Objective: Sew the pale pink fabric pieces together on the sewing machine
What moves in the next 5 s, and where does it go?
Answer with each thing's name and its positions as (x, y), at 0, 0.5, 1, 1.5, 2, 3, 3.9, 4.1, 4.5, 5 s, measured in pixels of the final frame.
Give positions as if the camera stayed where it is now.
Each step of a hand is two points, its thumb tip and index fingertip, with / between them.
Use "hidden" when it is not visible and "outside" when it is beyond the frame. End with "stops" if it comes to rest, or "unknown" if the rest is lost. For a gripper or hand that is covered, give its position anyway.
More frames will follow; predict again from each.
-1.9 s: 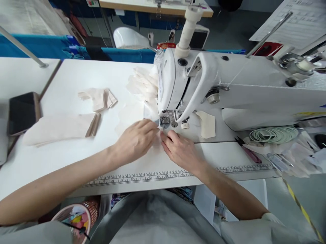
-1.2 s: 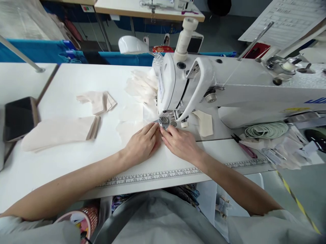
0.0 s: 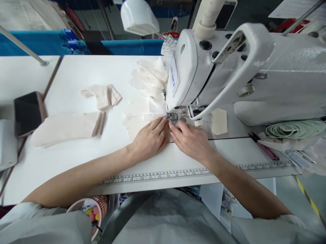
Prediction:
left hand: (168, 138)/(168, 125) (168, 136)/(167, 124) (168, 137)/(168, 123) (170, 145)/(172, 133) (168, 142)/(169, 141) (169, 139)/(169, 140) (169, 140)/(169, 139) (169, 139)/(169, 140) (171, 137)/(169, 137) (172, 138)/(168, 137)
right hand: (173, 131)/(169, 123) (177, 128)/(174, 121) (184, 115)/(185, 119) (180, 137)/(176, 135) (178, 141)/(176, 139) (178, 140)/(175, 138) (180, 146)/(177, 145) (179, 146)/(177, 145) (180, 146)/(175, 144) (181, 146)/(177, 146)

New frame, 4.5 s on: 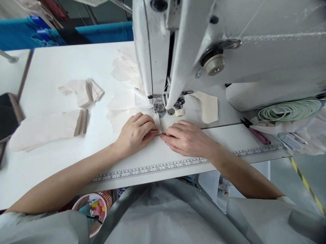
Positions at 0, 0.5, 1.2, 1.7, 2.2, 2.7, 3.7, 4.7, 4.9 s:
left hand: (157, 130)/(156, 131) (159, 131)/(156, 130) (158, 130)/(155, 130) (157, 131)/(156, 130) (158, 132)/(158, 129) (156, 133)/(160, 130) (155, 136)/(157, 135) (153, 125)/(156, 122) (154, 124)/(157, 121)
right hand: (167, 139)/(163, 137) (168, 139)/(165, 139) (168, 139)/(162, 135) (167, 139)/(162, 133) (167, 139)/(163, 135) (168, 138)/(163, 137) (169, 139)/(159, 136) (165, 129)/(157, 124) (165, 128)/(158, 124)

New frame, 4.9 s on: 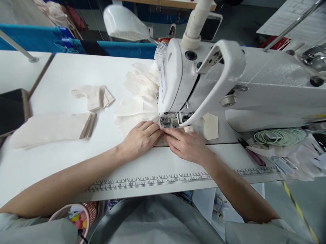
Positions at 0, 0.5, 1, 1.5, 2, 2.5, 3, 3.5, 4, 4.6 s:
pale pink sheer fabric panel: (138, 120) (138, 120) (138, 120) (138, 120) (138, 120) (139, 123) (138, 120) (139, 118) (139, 116) (139, 106)
left hand: (160, 135)/(162, 132) (160, 136)/(160, 135) (160, 136)/(161, 135) (158, 137)/(160, 136) (159, 139)/(159, 137) (158, 145)/(160, 140) (157, 141)/(160, 136) (158, 135)/(162, 129) (158, 134)/(161, 125) (151, 112)/(152, 107)
right hand: (170, 140)/(163, 136) (172, 141)/(164, 137) (173, 143)/(165, 139) (174, 143)/(167, 140) (172, 142)/(164, 137) (172, 142)/(163, 137) (172, 139)/(163, 131) (172, 136)/(163, 127) (178, 121)/(175, 124) (175, 127)/(173, 128)

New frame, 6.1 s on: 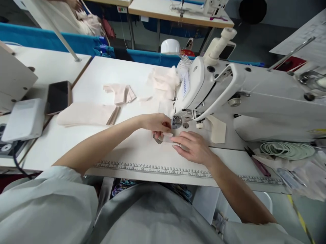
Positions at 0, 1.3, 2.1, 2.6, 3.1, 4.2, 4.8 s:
small pale pink fabric piece: (165, 136) (168, 134) (167, 135) (165, 136) (166, 136) (172, 129) hidden
long pale pink fabric piece: (88, 114) (96, 123) (113, 138) (114, 148) (114, 145) (159, 142) (165, 138)
left hand: (170, 130)/(169, 132) (102, 118)/(100, 121) (130, 159)/(134, 145) (135, 176)/(136, 155) (127, 136)/(129, 131) (169, 133)/(168, 135) (169, 127)/(168, 128)
right hand: (174, 145)/(171, 141) (181, 136)/(176, 132) (182, 136)/(176, 131) (179, 138)/(172, 134) (180, 139)/(173, 134) (175, 153)/(165, 153) (177, 145)/(174, 148)

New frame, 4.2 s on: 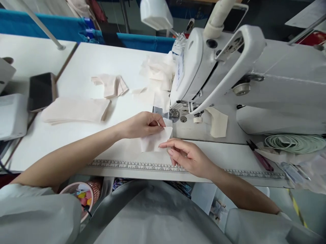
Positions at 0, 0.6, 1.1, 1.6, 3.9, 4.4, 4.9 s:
long pale pink fabric piece: (153, 138) (160, 133) (160, 134) (159, 132) hidden hidden (150, 135)
left hand: (163, 128)/(163, 130) (164, 121)/(164, 122) stops
right hand: (169, 151)/(159, 150) (172, 141)/(169, 145) (171, 140)/(169, 146) (177, 131)/(172, 132) (78, 168)/(87, 167) unknown

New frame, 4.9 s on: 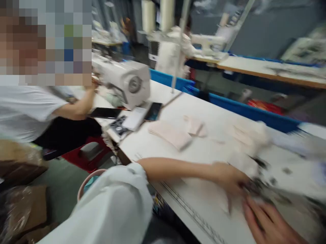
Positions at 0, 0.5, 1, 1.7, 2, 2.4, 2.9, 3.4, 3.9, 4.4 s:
long pale pink fabric piece: (219, 191) (220, 191) (216, 188) (218, 193) (219, 193) (223, 196) (225, 197) (228, 196) (227, 193) (226, 192)
left hand: (246, 198)/(240, 193) (217, 182)/(216, 173) (211, 175)/(213, 164) (202, 193)/(205, 195) (203, 196)/(206, 197) (237, 205)/(237, 203) (242, 215)/(243, 215) (240, 205)/(246, 203) (237, 194)/(243, 190) (235, 195)/(243, 190)
right hand: (231, 194)/(228, 184) (253, 208)/(245, 194) (256, 208)/(245, 192) (257, 209)/(247, 193) (255, 210)/(246, 192) (258, 210)/(247, 192) (259, 211)/(246, 193) (265, 214)/(250, 196) (265, 220)/(246, 202) (265, 221)/(247, 203)

